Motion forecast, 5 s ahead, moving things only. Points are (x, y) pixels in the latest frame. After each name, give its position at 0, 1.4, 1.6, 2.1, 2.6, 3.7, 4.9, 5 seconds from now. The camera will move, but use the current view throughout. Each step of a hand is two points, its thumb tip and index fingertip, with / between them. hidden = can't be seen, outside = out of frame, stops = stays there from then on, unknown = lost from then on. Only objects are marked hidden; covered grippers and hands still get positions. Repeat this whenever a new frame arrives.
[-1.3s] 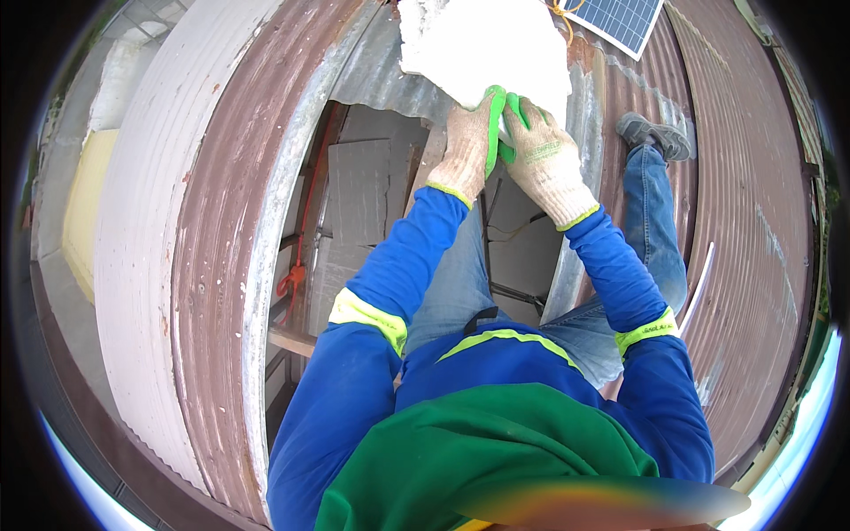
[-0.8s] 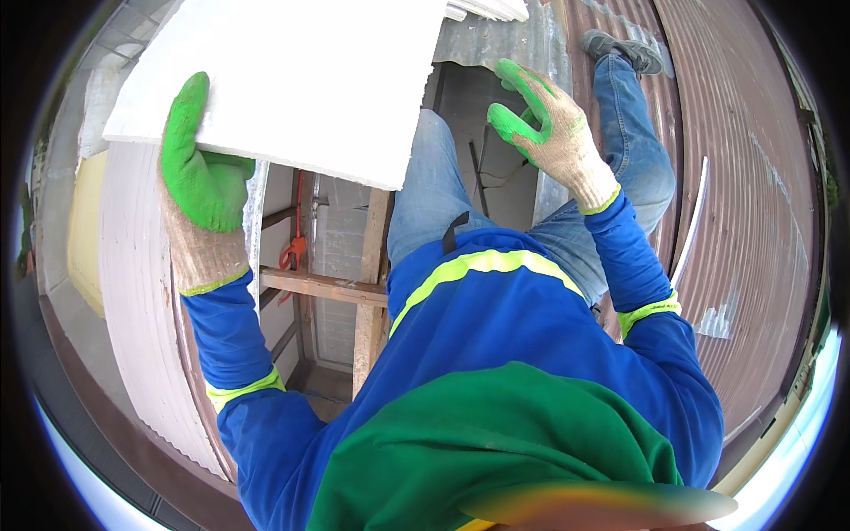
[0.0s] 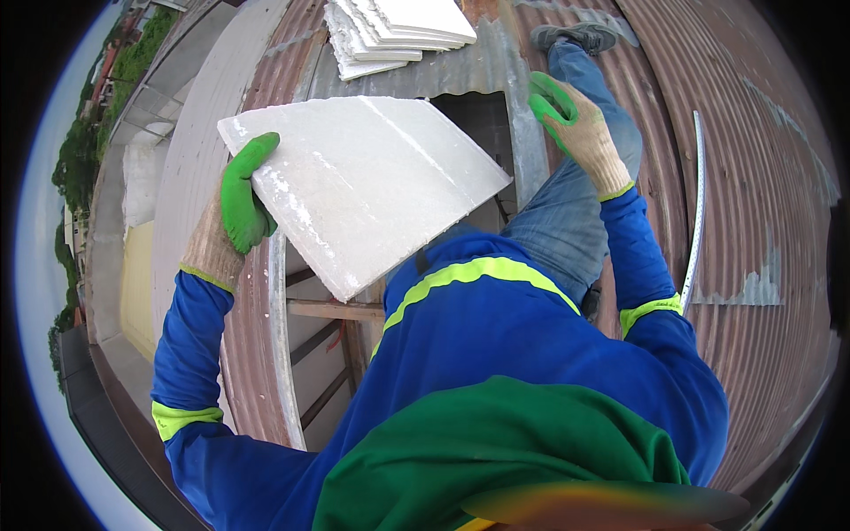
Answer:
white ceiling tile piece: (365, 179) (498, 176) (474, 186) stops
white speckled ceiling tile with broken edge: (422, 13) hidden hidden hidden (424, 18) (409, 16) (522, 56) (601, 62)
left hand: (274, 138)/(290, 133) (488, 173)/(495, 186) (494, 203)/(492, 217) (485, 156)/(481, 156) (369, 175)/(355, 162) (385, 26)/(372, 24) (340, 211)/(319, 188) (342, 219)/(323, 200)
right hand: (539, 113)/(538, 75) (502, 174)/(500, 161) (502, 167)/(505, 162) (499, 122)/(501, 115) (459, 30)/(486, 37) (453, 32)/(466, 33) outside unknown

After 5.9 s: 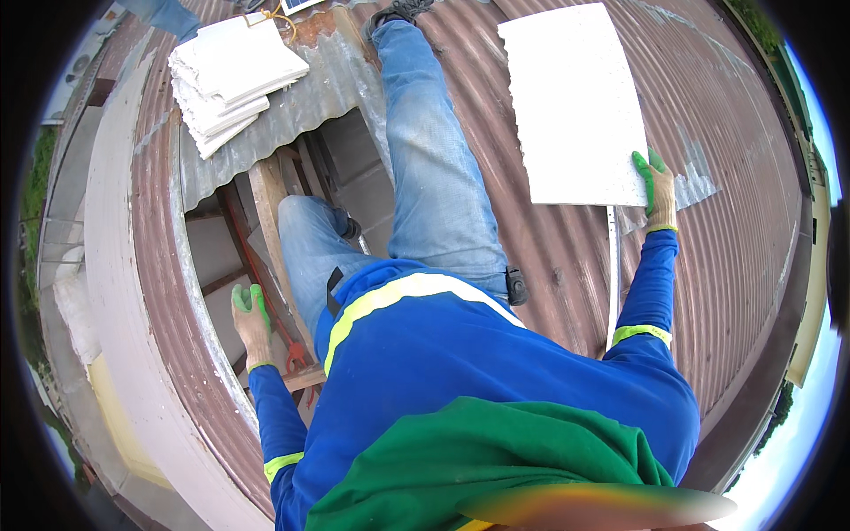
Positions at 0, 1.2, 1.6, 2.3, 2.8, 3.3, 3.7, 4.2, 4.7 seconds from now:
white ceiling tile piece: (369, 206) (369, 206) (369, 206) (369, 206) (369, 206) (369, 206) (365, 185) (359, 179) (347, 170)
white speckled ceiling tile with broken edge: (574, 104) (525, 85) stops
long thin metal strip: (614, 259) (587, 174) (615, 133) (326, 99) (357, 103) (350, 147) (360, 173) (349, 165) (340, 154)
left hand: (254, 287)/(236, 284) (270, 283)/(254, 275) (374, 204)/(364, 175) (361, 135)/(398, 138) (383, 164)/(386, 168) (371, 188)/(379, 189) (361, 202)/(367, 204) (357, 193)/(369, 194) (372, 186)/(386, 188)
right hand: (637, 155)/(640, 147) (599, 234)/(604, 224) (661, 223)/(665, 200) (431, 121)/(402, 108) (530, 95)/(492, 79) (341, 188)/(313, 171) (383, 180)/(378, 163) (388, 180)/(370, 168) (390, 181)/(370, 168)

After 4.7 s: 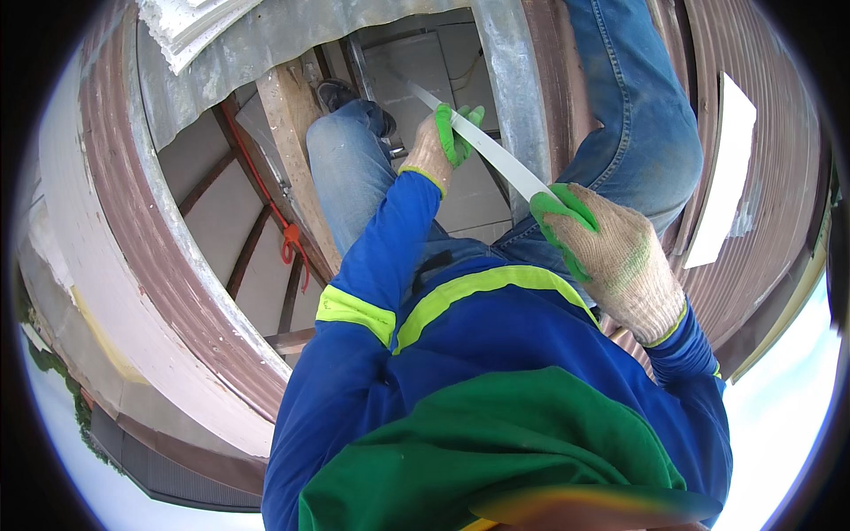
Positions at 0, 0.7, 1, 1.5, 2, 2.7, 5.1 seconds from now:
white ceiling tile piece: (412, 77) (390, 91) (390, 91) (390, 91) (390, 91) (390, 91) hidden
long thin metal strip: (494, 153) (491, 172) (490, 189) (493, 190) (504, 183) (491, 175) (335, 219)
left hand: (444, 105)/(459, 108) (471, 154)/(479, 162) (466, 156)/(475, 163) (464, 161)/(476, 167) (488, 140)/(497, 146) (474, 121)/(482, 125) (312, 191)/(323, 192)
right hand: (567, 240)/(548, 212) (543, 202)/(521, 180) (535, 227)/(520, 213) (549, 230)/(533, 214) (557, 265)/(531, 240) (523, 261)/(495, 240) (364, 264)/(338, 264)

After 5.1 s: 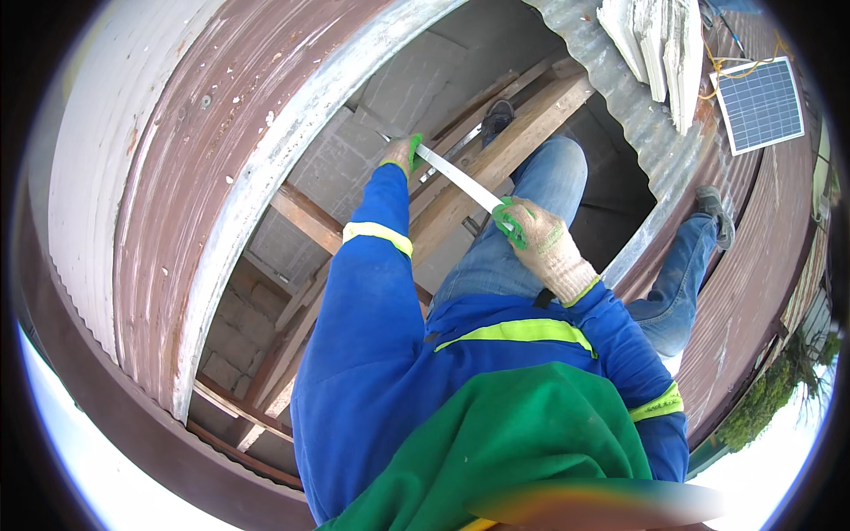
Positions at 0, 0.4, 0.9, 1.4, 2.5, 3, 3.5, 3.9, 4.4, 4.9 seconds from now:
long thin metal strip: (452, 173) (456, 153) (461, 170) (461, 188) (509, 123) (487, 134) (479, 143) (461, 143) (455, 141) (453, 154)
grey-backed ceiling tile: (409, 82) (409, 82) (409, 82) (409, 82) (438, 75) (405, 79) (406, 77) (413, 76) (409, 74) (406, 77)
left hand: (420, 131)/(419, 142) (430, 124)/(427, 133) (432, 132)/(431, 143) (442, 156)/(438, 165) (502, 85)/(504, 92) (470, 90)/(472, 96) (448, 102)/(451, 107) (437, 105)/(434, 106) (437, 103)/(430, 105) (436, 115)/(429, 120)
right hand: (514, 232)/(505, 210) (500, 198)/(502, 182) (509, 230)/(511, 208) (502, 240)/(501, 214) (515, 186)/(526, 157) (514, 208)/(523, 172) (504, 196)/(522, 178) (490, 183)/(500, 162) (486, 189)/(490, 169) (491, 210)/(489, 192)

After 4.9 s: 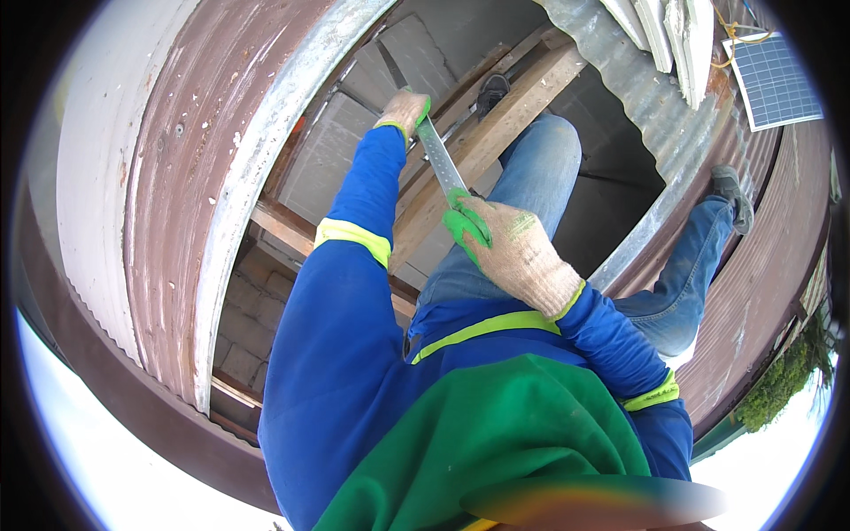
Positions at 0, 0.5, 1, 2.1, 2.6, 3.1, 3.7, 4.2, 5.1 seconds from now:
long thin metal strip: (434, 149) (464, 118) (485, 107) (576, 132) (743, 299) (793, 443) (643, 201) (517, 105) (458, 103)
grey-backed ceiling tile: (392, 64) (390, 61) (387, 64) (395, 78) (395, 78) (395, 78) (395, 78) (393, 77) (381, 84)
left hand: (422, 103)/(416, 108) (451, 73)/(441, 82) (458, 62)/(456, 70) (506, 89)/(517, 65) unknown
right hand: (458, 221)/(460, 199) (506, 159)/(490, 151) (536, 131)/(510, 131) (713, 249)/(674, 228) (612, 163)/(664, 101) (701, 452)/(709, 449) (719, 349)/(728, 303) (565, 172)/(557, 144) (471, 143)/(479, 130)

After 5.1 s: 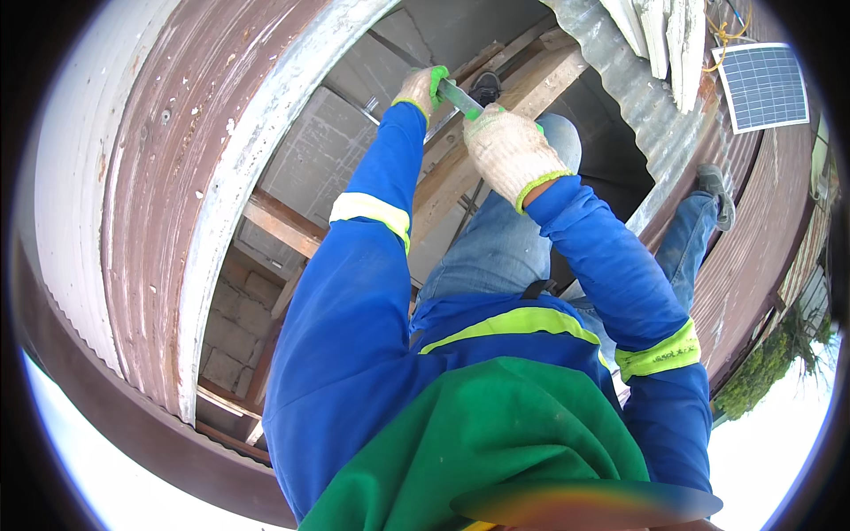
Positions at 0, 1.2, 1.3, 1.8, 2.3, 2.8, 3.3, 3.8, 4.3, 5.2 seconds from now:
white speckled ceiling tile with broken edge: (638, 377) (638, 377) (638, 377) (638, 377) (638, 377) (638, 377) (638, 377) (638, 377) (638, 377) (712, 428)
long thin metal strip: (458, 98) (475, 116) (456, 106) (468, 129) (697, 361) (646, 419) (666, 461) (674, 373) (655, 368) (655, 368)
left hand: (445, 70)/(446, 74) (457, 84)/(447, 84) (443, 77)/(436, 82) (452, 97)/(450, 102) (514, 95)/(523, 97) (635, 221)/(611, 232) (674, 358)/(657, 363) (650, 136)/(637, 119) (345, 176)/(339, 177) (613, 285)/(625, 261)
right hand: (478, 138)/(485, 126) (505, 159)/(514, 146) (476, 142)/(490, 129) (489, 176)/(487, 165) (699, 441)/(721, 417) (602, 496)/(607, 488) (599, 467)/(606, 459) (589, 360)/(582, 366) (580, 386)/(569, 386) (645, 483)/(655, 483)

